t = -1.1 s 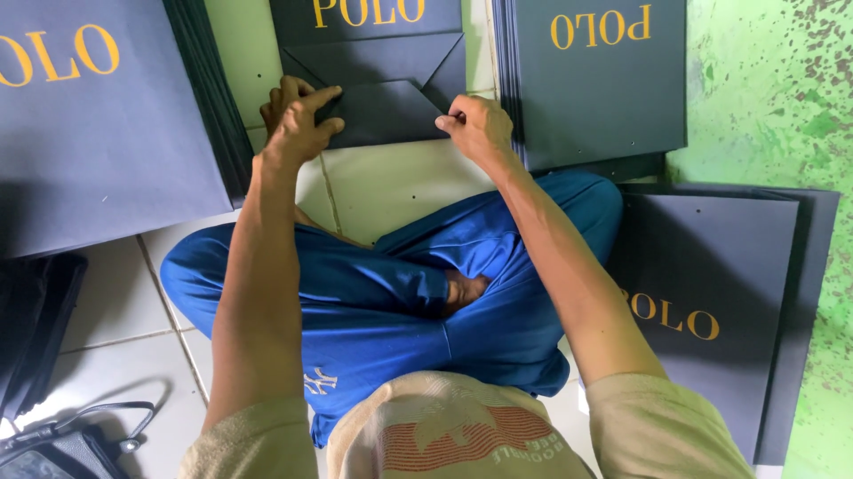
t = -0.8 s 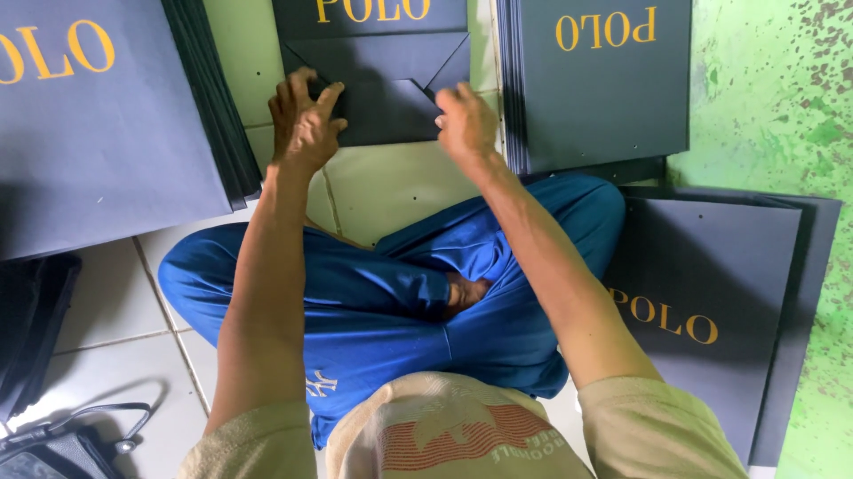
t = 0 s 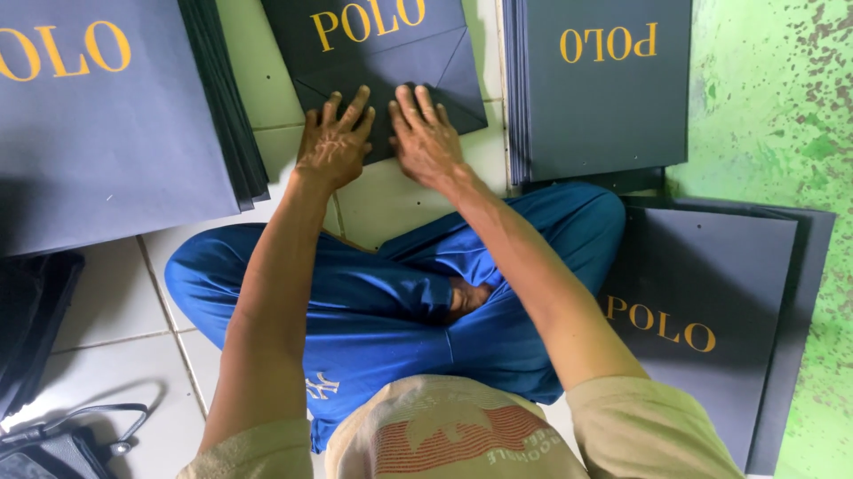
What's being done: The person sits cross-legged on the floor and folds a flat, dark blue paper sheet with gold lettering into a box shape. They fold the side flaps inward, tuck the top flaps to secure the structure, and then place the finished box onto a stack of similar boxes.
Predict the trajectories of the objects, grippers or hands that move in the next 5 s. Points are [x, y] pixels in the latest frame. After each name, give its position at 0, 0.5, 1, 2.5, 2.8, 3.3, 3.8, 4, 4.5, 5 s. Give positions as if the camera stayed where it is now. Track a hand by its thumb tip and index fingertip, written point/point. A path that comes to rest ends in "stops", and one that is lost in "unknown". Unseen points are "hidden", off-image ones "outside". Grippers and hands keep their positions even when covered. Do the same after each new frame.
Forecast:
dark blue POLO paper bag: [378, 69] [379, 70] [376, 65] [377, 66] [377, 62] [376, 57] [363, 52] [361, 58] [345, 56] [342, 61]
left hand: [367, 148]/[370, 110] [367, 156]/[370, 106] [363, 150]/[368, 100] [320, 139]/[361, 107] [344, 142]/[362, 109] [350, 153]/[361, 103] [348, 151]/[351, 101] [341, 151]/[343, 113] [353, 172]/[352, 149] [378, 182]/[369, 137]
right hand: [390, 139]/[391, 102] [388, 135]/[400, 87] [457, 156]/[462, 108] [322, 212]/[308, 171] [348, 223]/[336, 181] [369, 149]/[387, 98] [398, 153]/[420, 96] [409, 162]/[443, 109] [441, 141]/[463, 113] [404, 166]/[409, 152]

